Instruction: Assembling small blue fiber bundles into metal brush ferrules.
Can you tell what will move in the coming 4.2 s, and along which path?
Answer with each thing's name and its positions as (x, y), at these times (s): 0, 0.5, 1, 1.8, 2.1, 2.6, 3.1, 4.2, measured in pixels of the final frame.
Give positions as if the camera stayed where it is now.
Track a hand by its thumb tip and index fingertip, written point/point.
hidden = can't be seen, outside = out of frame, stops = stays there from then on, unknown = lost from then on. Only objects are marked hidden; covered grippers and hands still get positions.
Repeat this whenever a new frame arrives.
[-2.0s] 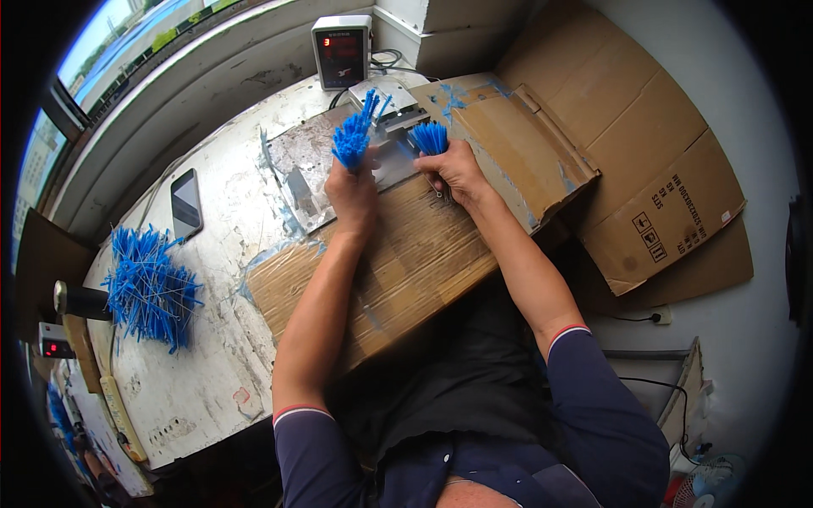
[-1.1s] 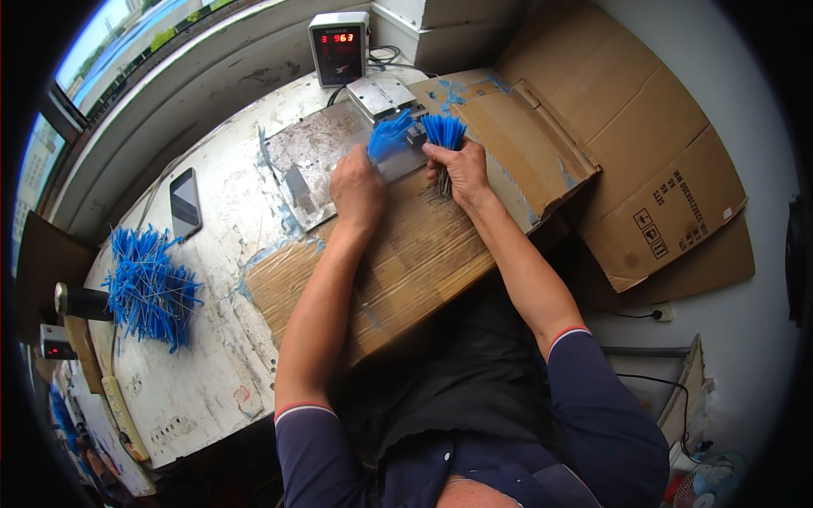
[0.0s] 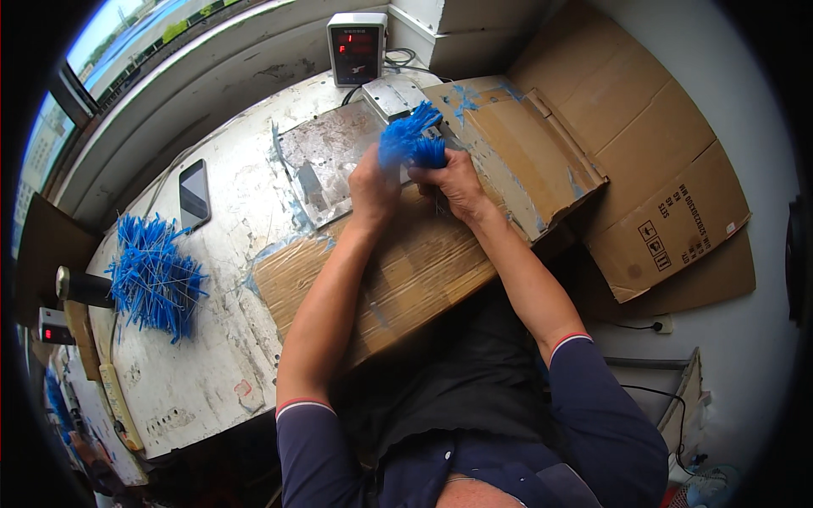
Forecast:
uneven bunch of blue wire brushes: (401, 138) (346, 136) (363, 135) (364, 135) (390, 137) (400, 141) (365, 131) (364, 132)
neat bunch of blue wire brushes: (429, 159) (461, 149) (437, 159) (447, 145) (453, 147) (455, 154) (441, 155) (447, 147)
left hand: (396, 156)/(396, 144) (363, 141)/(358, 141) (374, 146)/(371, 143) (366, 147)/(360, 142) (373, 160)/(373, 153) (377, 160)/(378, 157) (374, 147)/(375, 145) (373, 147)/(373, 146)
right hand: (411, 170)/(415, 163) (438, 152)/(441, 152) (418, 176)/(421, 162) (429, 156)/(437, 152) (437, 151)/(442, 149) (438, 159)/(441, 156) (425, 165)/(430, 161) (427, 153)/(433, 150)

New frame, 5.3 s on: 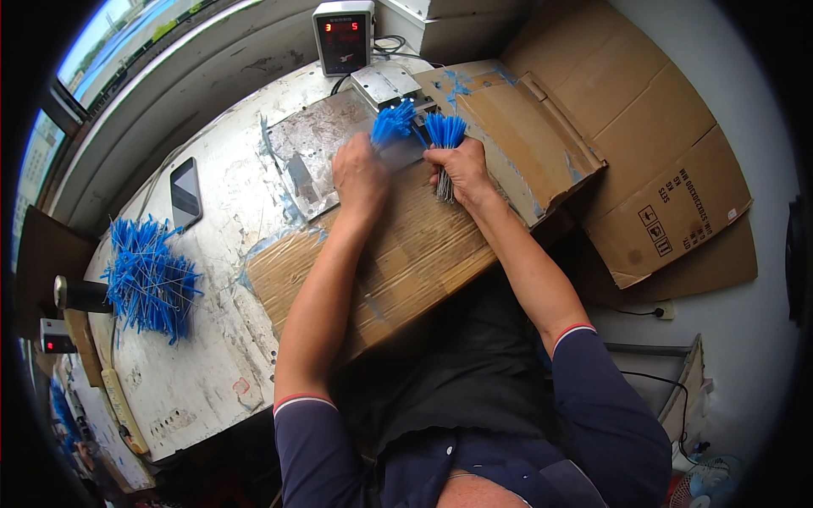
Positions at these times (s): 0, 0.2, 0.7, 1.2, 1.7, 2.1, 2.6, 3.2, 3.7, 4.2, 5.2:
uneven bunch of blue wire brushes: (389, 127) (388, 126) (350, 121) (383, 125) (391, 128) (370, 120) (378, 121) (367, 121) (368, 121) (349, 121) (334, 125)
neat bunch of blue wire brushes: (445, 141) (442, 137) (436, 128) (445, 134) (443, 136) (442, 140) (427, 145) (432, 152) (429, 152) (437, 143) (444, 135)
left hand: (372, 149)/(369, 143) (368, 150)/(367, 143) (353, 137)/(349, 134) (373, 147)/(364, 143) (374, 151)/(369, 142) (366, 145)/(362, 140) (379, 138)/(380, 133) (378, 134)/(374, 132) (378, 137)/(374, 133) (360, 134)/(357, 130) (355, 135)/(355, 131)
right hand: (425, 150)/(433, 146) (421, 148)/(430, 144) (418, 142)/(425, 140) (423, 134)/(427, 134) (422, 137)/(425, 136) (420, 145)/(425, 146) (405, 155)/(411, 150) (412, 163)/(414, 155) (414, 162)/(412, 158) (418, 156)/(419, 152) (425, 150)/(431, 141)

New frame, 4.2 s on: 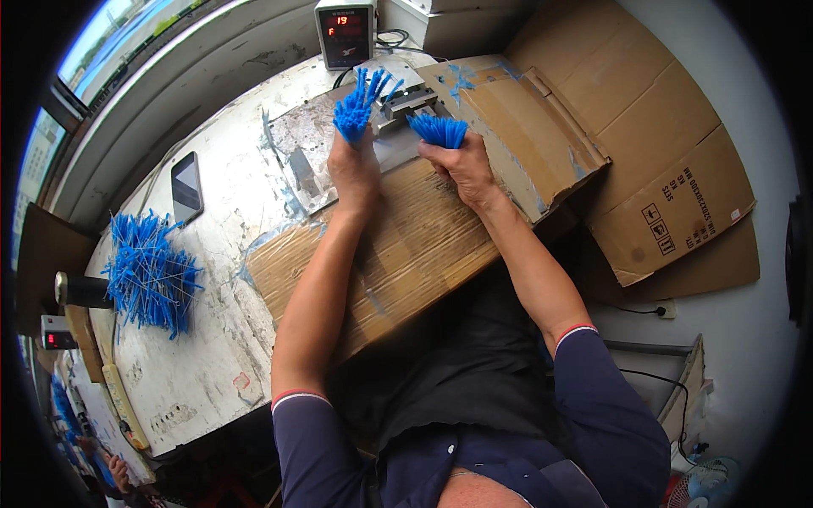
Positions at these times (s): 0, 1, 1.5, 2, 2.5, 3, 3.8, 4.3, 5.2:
uneven bunch of blue wire brushes: (353, 114) (338, 118) (346, 116) (381, 116) (387, 116) (376, 112) (386, 117) (396, 123) (363, 114)
left hand: (364, 127)/(361, 124) (359, 128)/(359, 124) (360, 124)/(356, 117) (373, 138)/(366, 133) (377, 142)/(371, 136) (368, 140)/(365, 136) (372, 138)/(370, 134) (376, 147)/(376, 137) (362, 135)/(357, 135)
right hand: (422, 150)/(424, 146) (430, 144)/(436, 136) (431, 139)/(441, 135) (433, 141)/(437, 134) (435, 141)/(442, 137) (435, 145)/(441, 140) (429, 133)/(437, 128) (433, 144)/(437, 137) (424, 135)/(430, 131)

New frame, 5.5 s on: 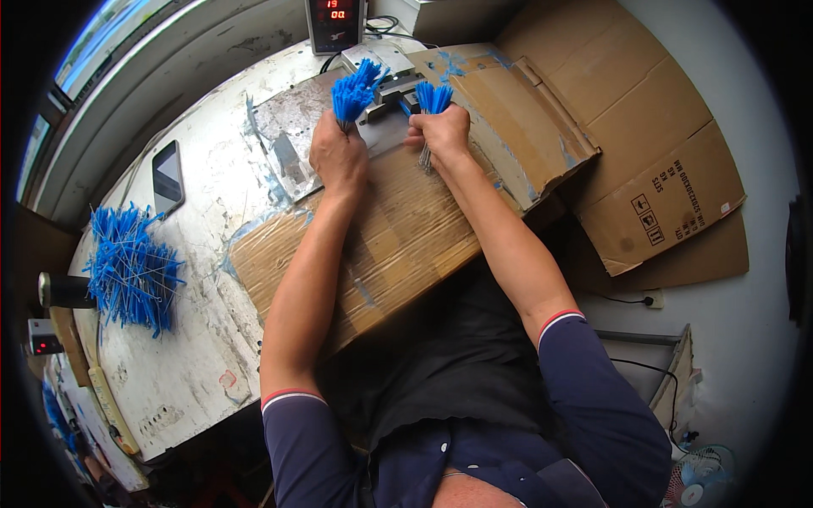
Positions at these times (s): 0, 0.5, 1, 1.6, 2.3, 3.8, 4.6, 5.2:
uneven bunch of blue wire brushes: (352, 99) (377, 102) (390, 114) (362, 104) (342, 104) (373, 103) (345, 102) (328, 101)
neat bunch of blue wire brushes: (433, 109) (432, 114) (436, 120) (409, 132) (407, 133) (444, 114) (412, 124) (435, 118)
left hand: (350, 121)/(344, 121) (365, 125)/(358, 122) (368, 131)/(365, 120) (374, 116)/(373, 115) (365, 114)/(364, 109) (369, 127)/(357, 121) (361, 111)/(362, 110) (354, 110)/(354, 107)
right hand: (411, 120)/(419, 113) (411, 114)/(417, 115) (422, 124)/(423, 121) (395, 136)/(392, 137) (388, 144)/(388, 131) (424, 116)/(432, 112) (393, 132)/(399, 126) (413, 121)/(420, 120)

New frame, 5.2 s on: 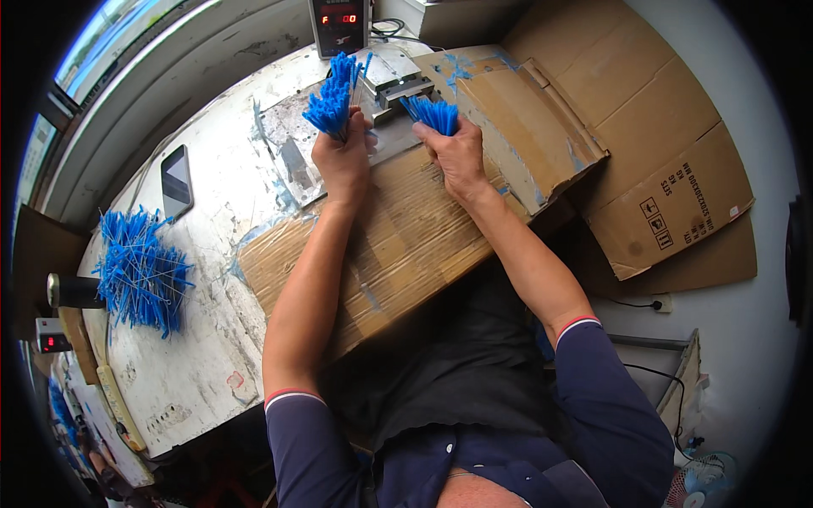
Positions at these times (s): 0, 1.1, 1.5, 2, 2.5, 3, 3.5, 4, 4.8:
uneven bunch of blue wire brushes: (332, 108) (333, 109) (382, 108) (388, 112) (356, 104) (356, 104) (377, 106) (391, 113) (367, 104)
left hand: (358, 116)/(358, 113) (350, 117)/(344, 109) (371, 133)/(366, 118) (372, 134)/(367, 124) (356, 125)/(351, 123) (356, 122)/(350, 120) (366, 128)/(359, 122) (372, 135)/(370, 123) (363, 124)/(355, 126)

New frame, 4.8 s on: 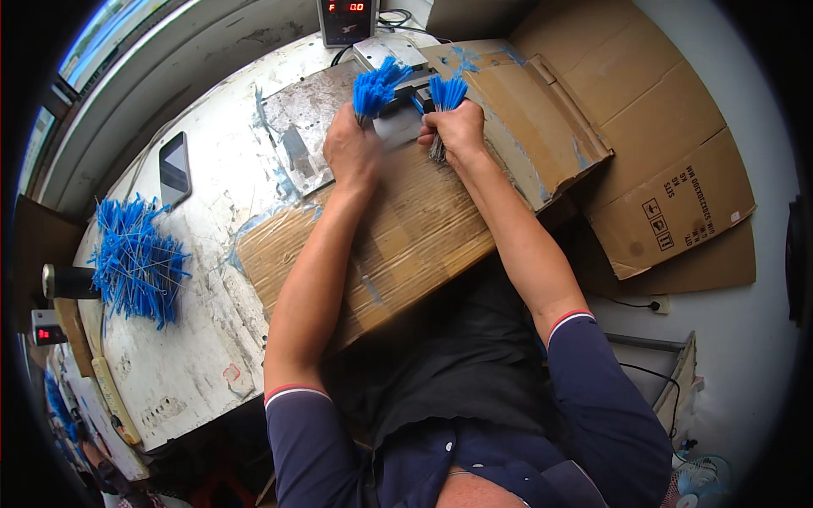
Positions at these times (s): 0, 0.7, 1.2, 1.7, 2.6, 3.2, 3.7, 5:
uneven bunch of blue wire brushes: (372, 93) (391, 97) (397, 102) (354, 95) (374, 108) (315, 103) (295, 110) (372, 102)
neat bunch of blue wire brushes: (445, 103) (462, 100) (462, 111) (450, 104) (450, 110) (434, 113) (442, 109) (447, 105)
left hand: (368, 113)/(360, 115) (375, 122)/(368, 118) (376, 124)/(372, 113) (361, 113)/(354, 106) (363, 132)/(361, 125) (338, 115)/(338, 117) (331, 112)/(333, 110) (366, 122)/(360, 113)
right hand: (423, 117)/(428, 113) (436, 97)/(443, 95) (438, 115)/(444, 114) (424, 119)/(436, 116) (433, 114)/(434, 112) (412, 121)/(416, 118) (413, 113)/(413, 114) (429, 109)/(432, 107)

